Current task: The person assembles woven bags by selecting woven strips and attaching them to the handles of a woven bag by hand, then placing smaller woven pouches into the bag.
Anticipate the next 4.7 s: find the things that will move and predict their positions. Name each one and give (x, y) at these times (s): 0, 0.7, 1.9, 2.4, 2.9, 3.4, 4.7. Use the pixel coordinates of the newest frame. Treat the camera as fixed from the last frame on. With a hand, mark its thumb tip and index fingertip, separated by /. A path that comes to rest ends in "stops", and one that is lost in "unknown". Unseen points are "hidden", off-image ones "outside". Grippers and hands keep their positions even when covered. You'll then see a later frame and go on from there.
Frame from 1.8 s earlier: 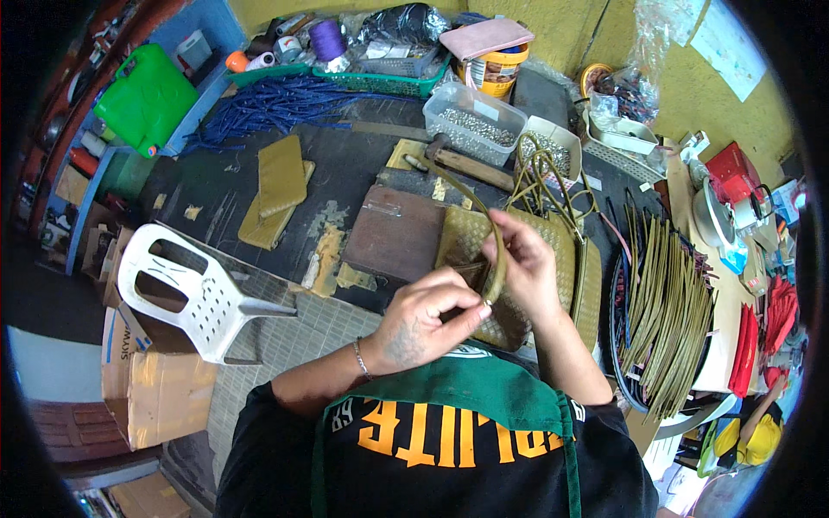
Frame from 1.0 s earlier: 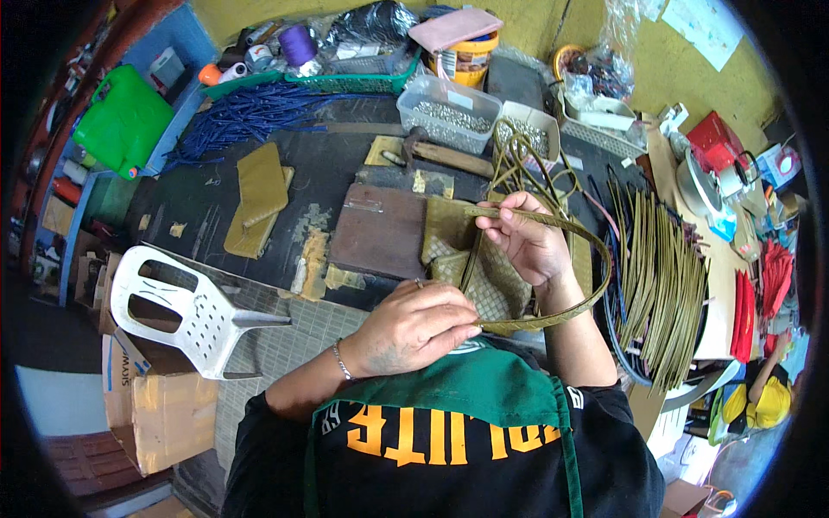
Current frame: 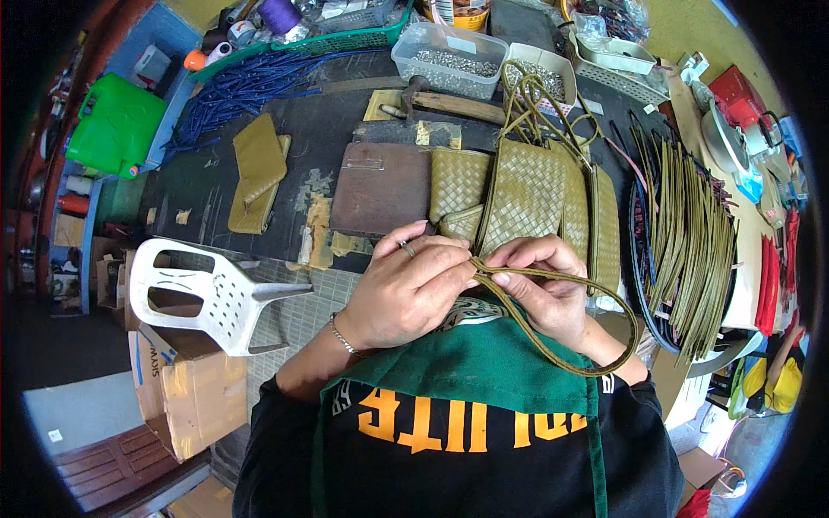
olive woven wrist strap: (630, 317) (647, 296) (577, 342) (598, 332) (601, 252) (469, 157) (620, 297)
olive woven zip pouch: hidden hidden hidden hidden hidden (457, 197) (425, 234)
left hand: (465, 287)/(469, 272) (468, 282)/(473, 261) (478, 287)/(490, 262) (475, 296)/(486, 282) (464, 303)/(459, 289) (393, 279)/(384, 269) (473, 320)/(482, 305)
right hand: (503, 279)/(511, 265) (492, 296)/(501, 259) (501, 300)/(506, 280) (502, 307)/(506, 278) (480, 304)/(477, 290) (473, 77)/(471, 75) (508, 279)/(501, 259)

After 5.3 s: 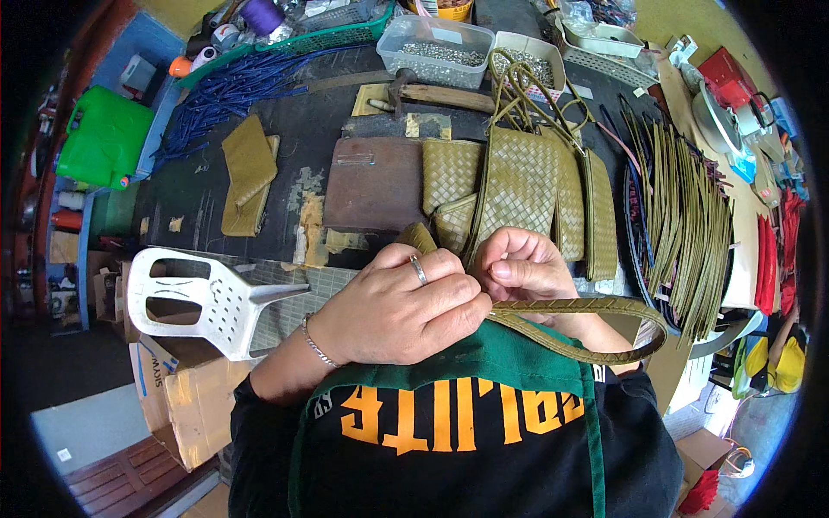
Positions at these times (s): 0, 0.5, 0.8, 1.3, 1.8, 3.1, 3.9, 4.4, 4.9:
olive woven wrist strap: (615, 307) (616, 302) (613, 303) (604, 326) (600, 329) (605, 315) (615, 229) (598, 188) (567, 130)
olive woven zip pouch: (417, 240) (419, 230) (414, 232) (413, 235) (414, 240) (419, 241) hidden hidden (469, 253)
left hand: (461, 319)/(477, 305) (459, 311)/(477, 297) (456, 309)/(475, 295) (455, 312)/(463, 301) (456, 314)/(460, 307) (450, 308)/(466, 295) (472, 295)/(468, 226) (464, 275)/(453, 248) (460, 256)/(460, 261)
right hand: (497, 274)/(493, 261) (502, 244)/(504, 238) (498, 251)/(490, 244) (488, 295)/(477, 285) (488, 302)/(475, 292) (474, 316)/(475, 284) (458, 276)/(472, 263) (460, 261)/(459, 245) (477, 231)/(469, 228)

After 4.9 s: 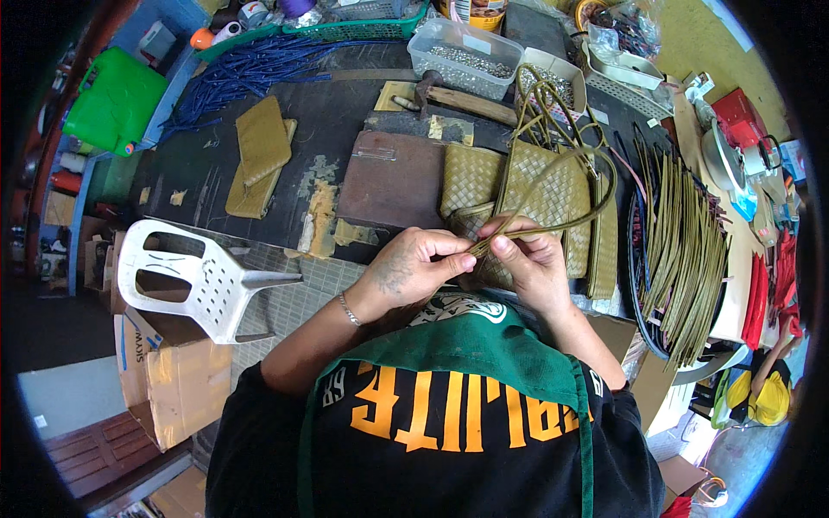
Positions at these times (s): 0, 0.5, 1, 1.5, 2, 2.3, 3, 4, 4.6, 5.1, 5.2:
olive woven wrist strap: (589, 153) (583, 175) (505, 197) (556, 178) (629, 122) (660, 98) (559, 91) (517, 74) (540, 75) (549, 66) (558, 68)
olive woven zip pouch: (483, 259) (516, 276) (480, 240) (445, 323) (433, 244) (631, 265) (564, 235) (552, 248) (552, 257) (553, 249) (553, 249)
olive woven zip pouch: (263, 139) (263, 139) (263, 139) (263, 139) (263, 139) (274, 141) (205, 138) (377, 50) (528, 76) (537, 66) (546, 68)
left hand: (474, 261)/(472, 266) (503, 277)/(501, 278) (526, 315)/(518, 318) (496, 268)/(510, 268) (350, 140)/(365, 138) (273, 148)/(258, 156) (195, 161)/(189, 150) (377, 114)/(380, 103) (524, 103)/(501, 108) (547, 109)/(510, 113) (551, 110)/(516, 111)
right hand: (494, 238)/(486, 235) (526, 251)/(511, 243) (529, 306)/(525, 294) (515, 243)/(501, 245) (602, 207)/(569, 205) (674, 137)/(664, 144) (564, 132)/(548, 132) (533, 146)/(541, 128) (528, 154)/(534, 136) (536, 149)/(530, 136) (536, 149)/(529, 136)

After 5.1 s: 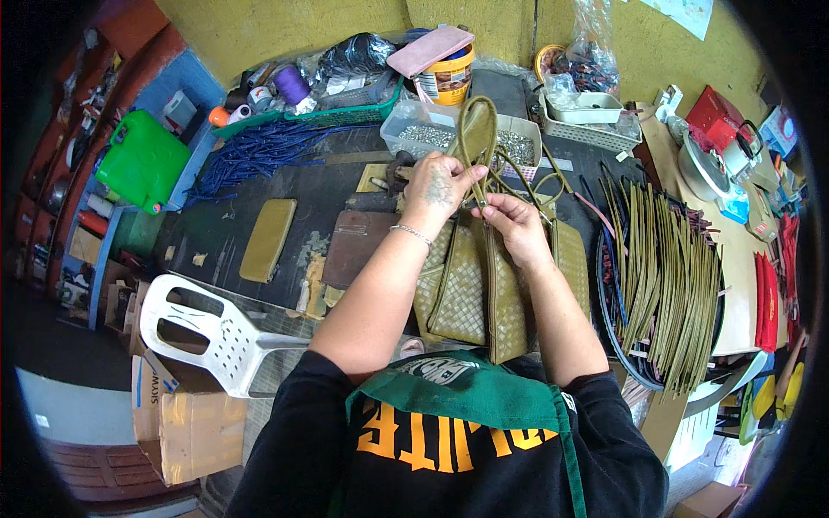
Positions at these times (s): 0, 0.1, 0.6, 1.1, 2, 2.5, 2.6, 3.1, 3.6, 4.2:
olive woven wrist strap: (490, 129) (498, 129) (509, 165) (507, 166) stops
olive woven zip pouch: (508, 298) (508, 298) (539, 276) stops
olive woven zip pouch: (477, 133) (484, 133) (440, 168) (500, 225) (602, 336) (489, 375) (481, 377) (451, 339) (438, 355) hidden
left hand: (486, 171)/(459, 181) (491, 171)/(464, 178) (414, 183)/(420, 163) (480, 275)/(491, 254) (603, 235)/(604, 211) (609, 282)/(618, 236) (608, 276)/(616, 220) (521, 210)/(547, 169) (490, 250)/(528, 217) (535, 343)/(528, 337)
right hand: (486, 209)/(482, 198) (485, 209)/(480, 198) (503, 200)/(512, 179) (546, 186)/(535, 162) (646, 390)/(641, 371) (584, 372)/(611, 326) (582, 320)/(619, 267) (550, 273)/(547, 270) (576, 268)/(565, 274) (606, 308)/(598, 316)

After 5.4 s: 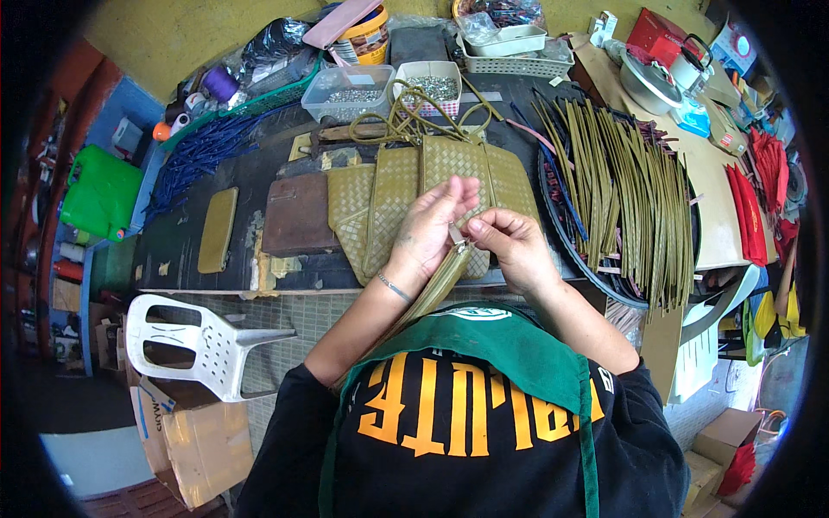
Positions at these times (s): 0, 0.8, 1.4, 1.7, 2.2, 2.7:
olive woven zip pouch: (427, 295) (446, 310) (440, 316) (439, 314) (460, 309) hidden
left hand: (457, 182)/(475, 187) (477, 269)/(475, 269) (487, 272)/(495, 252) (482, 277)/(488, 282) (497, 276)/(505, 280) (538, 272)/(539, 283)
right hand: (475, 223)/(466, 227) (513, 278)/(514, 261) (499, 266)/(506, 256) (540, 233)/(549, 223) (593, 219)/(600, 220) (594, 213)/(597, 206)

